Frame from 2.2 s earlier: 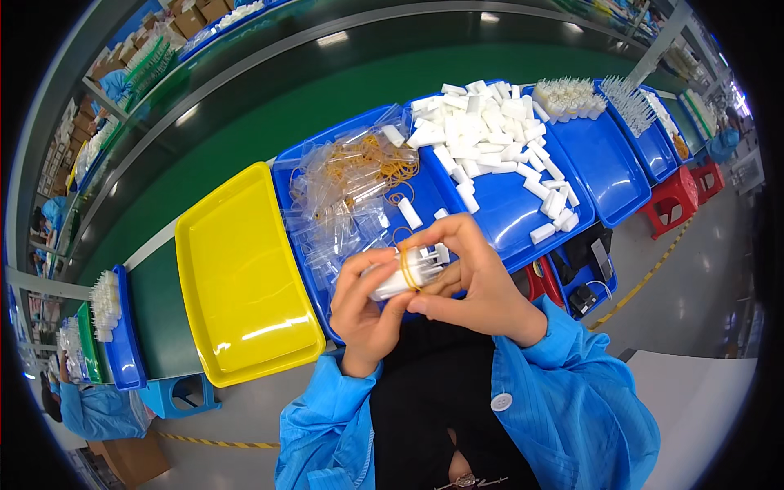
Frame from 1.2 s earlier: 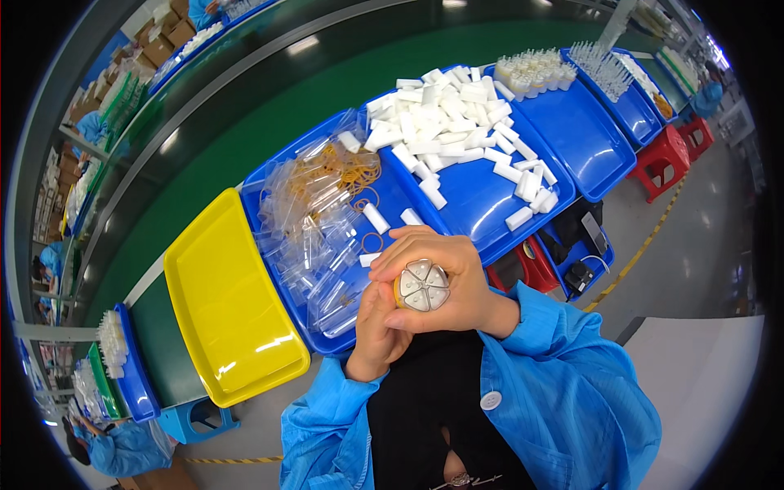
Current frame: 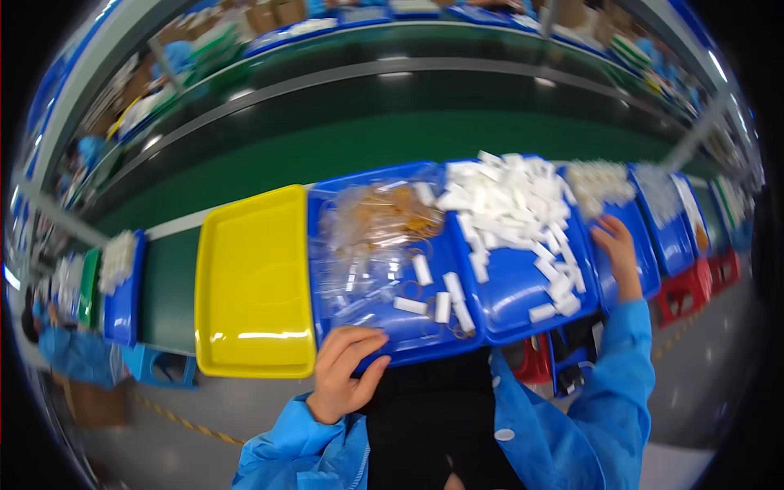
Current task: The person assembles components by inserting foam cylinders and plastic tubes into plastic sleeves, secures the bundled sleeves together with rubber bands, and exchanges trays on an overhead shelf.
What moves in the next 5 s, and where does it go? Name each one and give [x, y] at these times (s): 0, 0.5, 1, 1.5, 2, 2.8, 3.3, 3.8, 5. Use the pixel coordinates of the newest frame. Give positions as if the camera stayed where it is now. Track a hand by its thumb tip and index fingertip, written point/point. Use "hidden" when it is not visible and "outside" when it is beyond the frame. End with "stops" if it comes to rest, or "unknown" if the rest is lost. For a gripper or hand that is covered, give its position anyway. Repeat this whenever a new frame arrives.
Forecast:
yellow tray nested on a blue tray: [254, 284] [245, 298] [245, 299] [193, 266] hidden hidden hidden hidden hidden
left hand: [383, 360]/[376, 338] [289, 384]/[285, 374] [277, 381]/[267, 373] [226, 373]/[210, 372] unknown
right hand: [597, 231]/[603, 215] [624, 110]/[631, 78] unknown

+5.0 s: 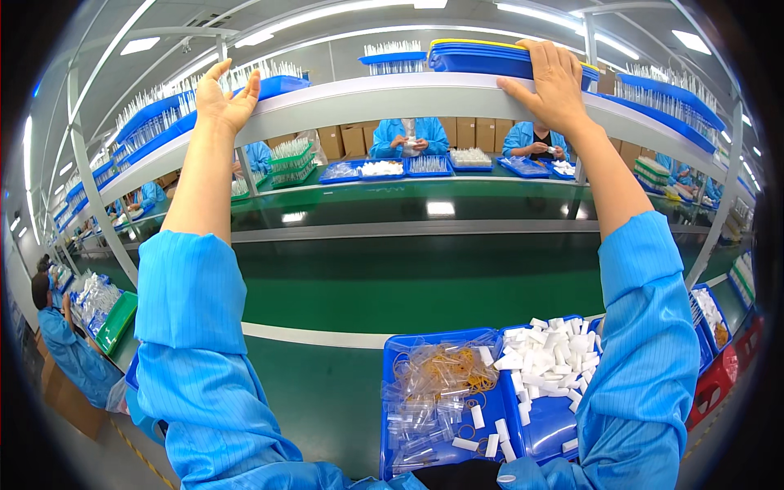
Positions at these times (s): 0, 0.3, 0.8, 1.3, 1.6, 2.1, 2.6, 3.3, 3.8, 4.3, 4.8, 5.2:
blue tray of white pronged holders: [251, 91] [239, 94] [132, 131] [53, 270] [116, 371] [254, 408] [301, 428] [319, 406] [326, 411] stops
white pronged plastic holder: hidden hidden hidden hidden hidden hidden [337, 486] [334, 470] [350, 470] [326, 477] [432, 467] [441, 458]
white foam piece: hidden hidden hidden hidden hidden hidden hidden hidden [556, 405] [532, 421] [530, 431] [482, 453]
left hand: [228, 62]/[232, 89] [199, 76]/[204, 90] [153, 107]/[159, 112] unknown
right hand: [505, 79]/[520, 40] [501, 78]/[520, 41] [526, 92]/[539, 58] [601, 133]/[611, 107] [612, 248]/[617, 219] [489, 478]/[494, 463] [484, 486]/[492, 475] [520, 448]/[523, 441] [549, 407]/[549, 393] [543, 414]/[541, 408] [540, 430]/[540, 426] [492, 452]/[495, 445]

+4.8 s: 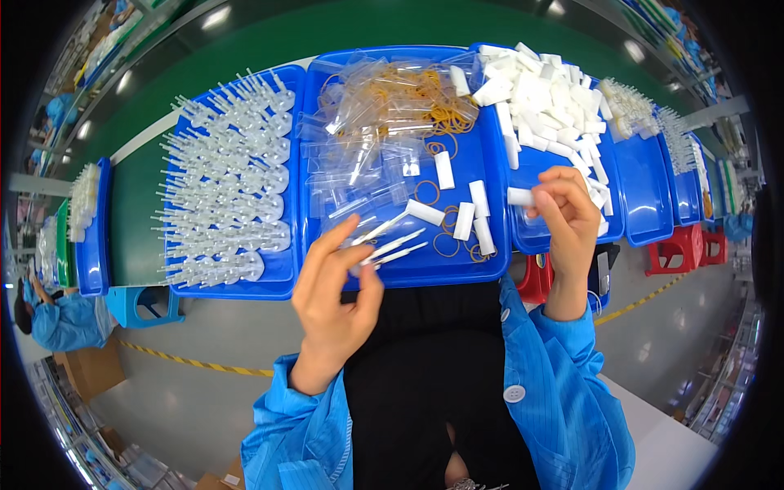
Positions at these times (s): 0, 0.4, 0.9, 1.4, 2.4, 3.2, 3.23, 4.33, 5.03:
white pronged plastic holder: [380, 246] [392, 230] [404, 229] [407, 229] [422, 233] [429, 236] [428, 236] [429, 244] [426, 236]
white foam piece: [521, 196] [456, 223] [441, 222] [427, 230] [437, 244] [443, 253] [442, 253] hidden [437, 251]
white foam piece: hidden hidden hidden hidden [537, 171] [460, 226] [455, 226] [438, 242] [438, 232]
left hand: [362, 263]/[366, 247] [382, 250]/[388, 233] [394, 247]/[396, 231] [401, 251]/[400, 223] [417, 248]/[412, 241] [414, 250]/[414, 234] [414, 250]/[415, 234] [407, 273]/[419, 241] [414, 249]/[411, 234]
right hand: [535, 197]/[535, 191] [471, 221]/[476, 211] [456, 225]/[467, 213] [440, 243]/[454, 223] [537, 172]/[529, 160] [470, 226]/[476, 208] [468, 227]/[475, 210] [449, 271]/[437, 264] [560, 169]/[551, 162]

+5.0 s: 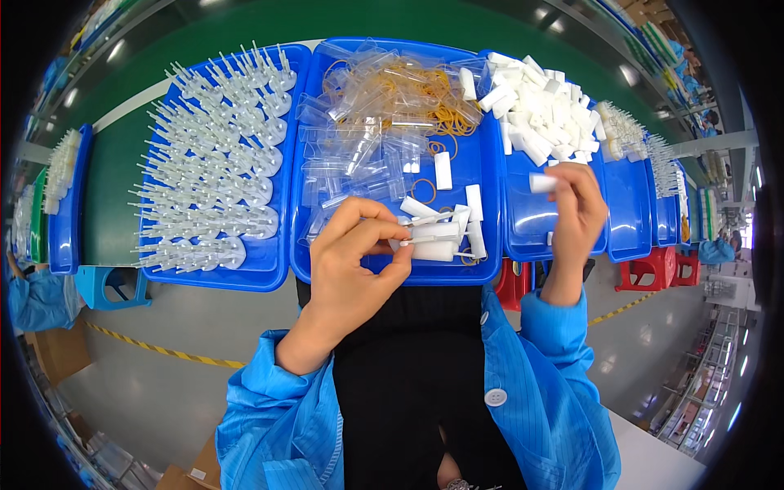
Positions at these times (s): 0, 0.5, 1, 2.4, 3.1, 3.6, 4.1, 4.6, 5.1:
white pronged plastic holder: [423, 235] [429, 237] [428, 235] [434, 247] [414, 236] [413, 237] [407, 226] [427, 233] [431, 232]
white foam piece: [544, 184] [454, 221] [437, 227] [448, 239] hidden hidden hidden hidden hidden
white foam piece: hidden hidden hidden hidden hidden [527, 85] [554, 99] [444, 223] [431, 230]
left hand: [408, 247]/[408, 231] [412, 243]/[409, 238] [407, 243]/[409, 231] [416, 255]/[420, 242] [393, 246]/[398, 229] [393, 248]/[397, 232] [383, 238]/[381, 227] [406, 242]/[406, 235] [410, 254]/[421, 218]
right hand: [556, 181]/[549, 173] [469, 237]/[480, 224] [457, 242]/[466, 220] [513, 146]/[508, 127] [572, 103]/[572, 92] [522, 89]/[519, 78] [567, 89]/[562, 71] [458, 239]/[471, 226] [439, 248]/[456, 224]

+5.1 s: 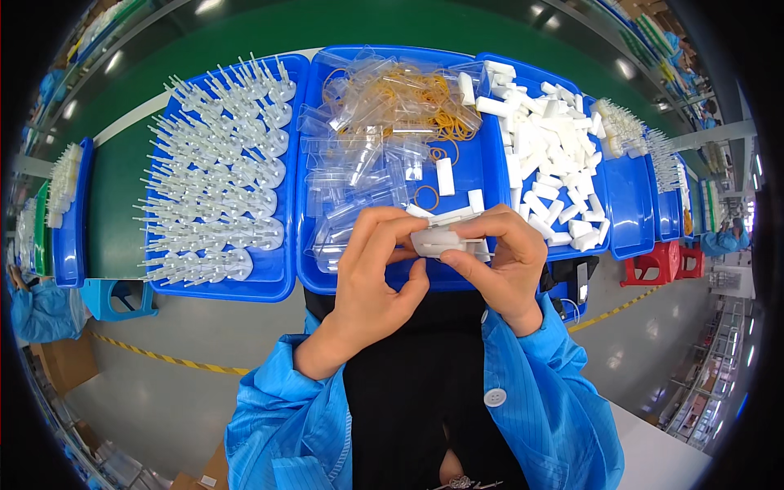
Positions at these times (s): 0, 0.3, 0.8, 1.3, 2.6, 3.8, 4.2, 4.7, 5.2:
white pronged plastic holder: [435, 239] [429, 256] [438, 263] [438, 266] [445, 236] [359, 255] [376, 257] [389, 255] [385, 249]
white foam piece: [435, 238] [442, 245] [447, 249] [446, 252] hidden hidden hidden hidden hidden
white foam piece: hidden hidden [539, 212] [512, 242] [445, 236] hidden hidden hidden hidden
clear plastic sleeve: hidden hidden hidden hidden hidden [471, 159] [487, 199] [442, 292] [435, 295]
left hand: [415, 261]/[425, 226] [391, 262]/[418, 240] [417, 264]/[426, 255] [421, 269]/[425, 258] [420, 259]/[422, 221] [360, 284]/[347, 242] [368, 285]/[361, 253] [401, 280]/[382, 247] [389, 270]/[386, 245]
right hand: [443, 255]/[459, 231] [505, 236]/[514, 216] [540, 218]/[547, 207] [522, 241]/[530, 233] [460, 271]/[468, 229] [474, 177]/[471, 135] [504, 211]/[479, 166] [444, 264]/[425, 244] [437, 272]/[421, 257]

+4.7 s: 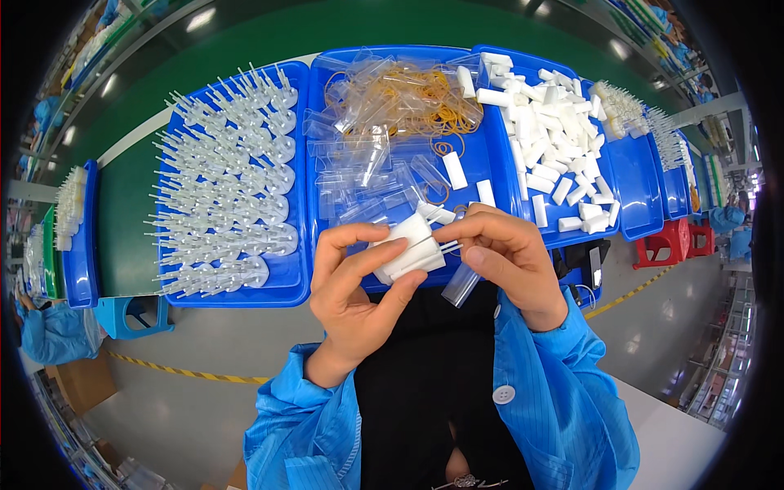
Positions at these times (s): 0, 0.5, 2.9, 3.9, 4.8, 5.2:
white pronged plastic holder: [407, 250] [402, 244] [399, 255] [416, 239] [362, 228] [351, 242]
clear plastic sleeve: [462, 283] [455, 286] [437, 241] [432, 224] [370, 221] [361, 239]
left hand: [420, 274]/[399, 242] [407, 265]/[403, 239] [411, 269]/[405, 244] [430, 267]/[409, 228] [378, 253]/[341, 216] [349, 265]/[328, 231]
right hand: [462, 255]/[441, 236] [456, 263]/[439, 249] [455, 231]/[453, 208] [396, 269]/[452, 177] [411, 222]/[424, 161] [438, 188]/[430, 155]

